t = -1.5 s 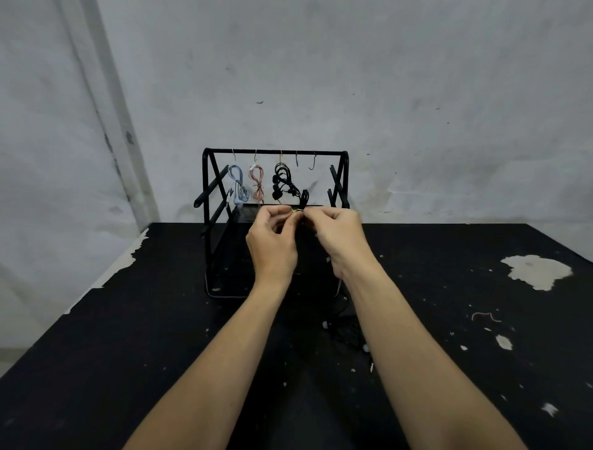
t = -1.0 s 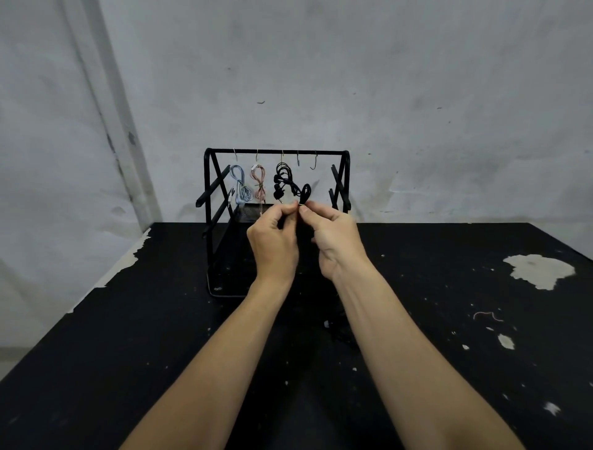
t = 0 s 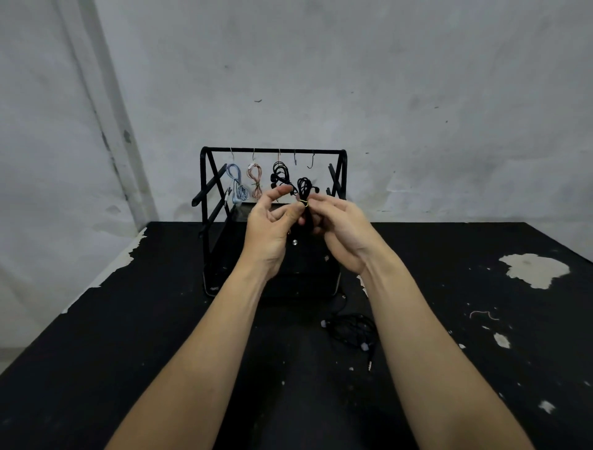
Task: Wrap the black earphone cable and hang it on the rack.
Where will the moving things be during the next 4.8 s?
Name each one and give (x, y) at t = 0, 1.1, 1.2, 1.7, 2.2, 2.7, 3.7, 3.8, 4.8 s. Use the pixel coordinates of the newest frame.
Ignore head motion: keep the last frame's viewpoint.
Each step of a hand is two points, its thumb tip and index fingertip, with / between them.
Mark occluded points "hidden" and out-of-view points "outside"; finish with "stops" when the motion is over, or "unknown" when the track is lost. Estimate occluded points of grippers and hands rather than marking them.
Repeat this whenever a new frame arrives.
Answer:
black earphones with yellowish tie: (305, 200) (306, 212) (306, 211) (308, 203) (298, 191) (295, 178) (294, 180) (301, 176) (296, 179)
left hand: (302, 207)/(292, 189) (300, 214)/(306, 207) (303, 214)/(310, 205) (306, 200)/(308, 194) (296, 182)/(300, 180) (292, 164)/(297, 169) (289, 169)/(299, 169) (289, 169)/(296, 167) (295, 167)/(290, 164)
right hand: (308, 203)/(299, 199) (320, 193)/(322, 195) (311, 199)/(306, 198) (303, 198)/(302, 197) (297, 184)/(298, 175) (297, 164)/(297, 168) (298, 165)/(289, 173) (298, 160)/(294, 177) (298, 162)/(301, 164)

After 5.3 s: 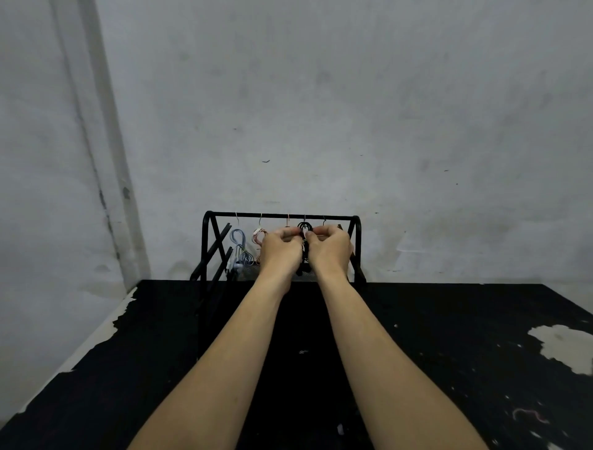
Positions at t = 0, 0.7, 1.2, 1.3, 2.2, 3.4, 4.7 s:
black earphones with pale ear tips: (356, 433) (356, 433) (356, 433) (356, 433) (387, 397) (375, 239) (383, 269)
left hand: (300, 236)/(304, 231) (280, 240)/(296, 235) (378, 265)/(388, 266) (403, 279)/(410, 279) (387, 301)/(396, 316) (326, 223)/(333, 237) (377, 261)/(385, 267)
right hand: (310, 229)/(311, 232) (327, 238)/(316, 233) (402, 265)/(387, 255) (427, 282)/(411, 273) (399, 364)/(396, 369) (392, 234)/(396, 250) (378, 245)/(387, 265)

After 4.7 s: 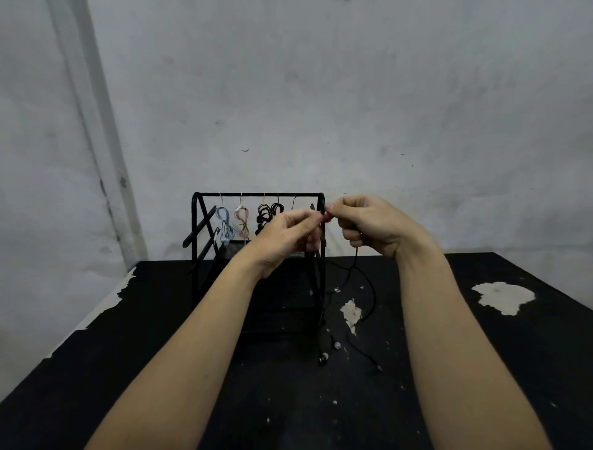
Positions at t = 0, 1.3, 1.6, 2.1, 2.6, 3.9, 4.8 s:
black earphones with pale ear tips: (328, 223) (316, 222) (323, 208) (328, 219) (338, 246) (340, 260) (327, 251)
left hand: (322, 216)/(331, 221) (309, 209)/(315, 220) (313, 213)/(320, 226) (324, 213)/(331, 218) (312, 202)/(327, 216) (305, 210)/(304, 231) (285, 211)/(291, 223)
right hand: (323, 205)/(330, 219) (318, 210)/(321, 229) (336, 195)/(336, 207) (300, 241)/(307, 251) (318, 209)/(325, 225) (316, 216)/(321, 229) (304, 214)/(299, 234)

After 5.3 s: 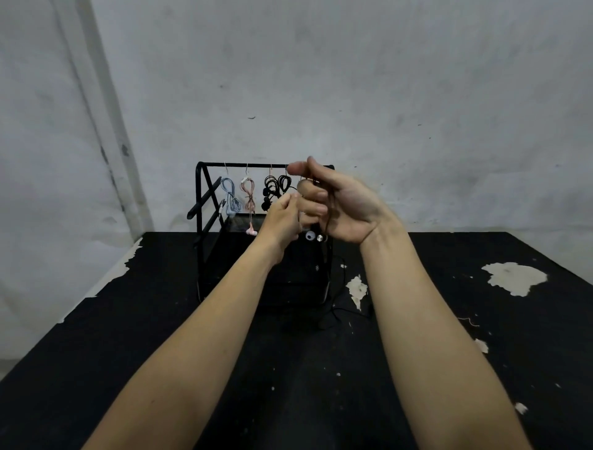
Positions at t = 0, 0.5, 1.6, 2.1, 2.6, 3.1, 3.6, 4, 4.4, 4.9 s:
black earphones with pale ear tips: (324, 215) (327, 195) (327, 216) (320, 212) (334, 207) (342, 210) (325, 223) (335, 189) (345, 195) (345, 206)
left hand: (300, 201)/(309, 205) (320, 218)/(321, 235) (328, 227)/(322, 242) (311, 184)/(312, 200) (341, 258)/(339, 271) (331, 223)/(325, 242) (304, 167)/(306, 187) (325, 225)/(331, 238) (345, 259)/(339, 275) (335, 285)/(329, 305)
right hand: (306, 163)/(284, 175) (326, 143)/(310, 146) (317, 192)/(304, 205) (310, 184)/(305, 212) (330, 160)/(318, 167) (337, 180)/(325, 190) (324, 179)/(304, 236) (338, 143)/(319, 177) (351, 155)/(329, 180) (353, 183)/(343, 183)

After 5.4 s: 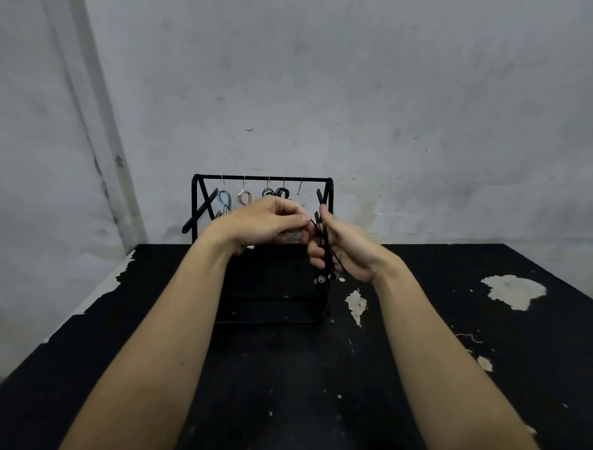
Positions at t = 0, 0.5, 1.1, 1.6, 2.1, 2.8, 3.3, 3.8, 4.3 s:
black earphones with pale ear tips: (325, 241) (331, 229) (339, 227) (321, 247) (333, 231) (329, 227) (308, 228) stops
left hand: (309, 218)/(312, 231) (313, 219)/(321, 235) (345, 286)/(342, 304) (311, 201)/(312, 218) (313, 236)/(325, 237) (334, 229)/(332, 230) (310, 219)/(315, 223) (307, 213)/(320, 223) (308, 210)/(321, 213)
right hand: (316, 206)/(305, 243) (321, 194)/(312, 213) (337, 192)/(321, 202) (311, 205)/(299, 254) (324, 200)/(320, 211) (325, 207)/(310, 208) (315, 213)/(303, 213) (306, 213)/(300, 219) (310, 200)/(319, 226)

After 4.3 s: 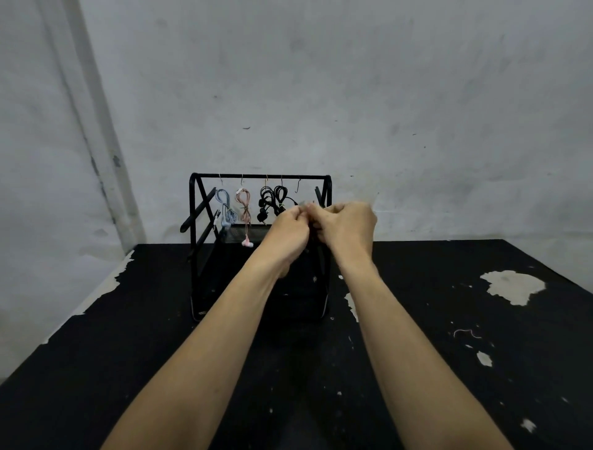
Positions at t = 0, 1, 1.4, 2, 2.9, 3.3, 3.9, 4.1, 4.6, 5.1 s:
black earphones with pale ear tips: (309, 227) (312, 218) (296, 214) (309, 207) (297, 207) (298, 209) (296, 208) (292, 207) (301, 209) (301, 210)
left hand: (307, 208)/(319, 211) (308, 212)/(313, 211) (288, 190)/(293, 207) (293, 208)/(308, 202) (298, 210)/(295, 209) (295, 216)/(303, 203) (296, 204)/(301, 202) (294, 203)/(298, 205) (301, 207)/(303, 204) (302, 209)/(309, 211)
right hand: (308, 197)/(318, 224) (315, 198)/(310, 213) (306, 208)/(298, 219) (326, 195)/(313, 193) (304, 206)/(307, 205) (302, 216)/(299, 209) (301, 212)/(298, 207) (299, 212)/(303, 198) (305, 206)/(304, 207) (305, 208)/(304, 204)

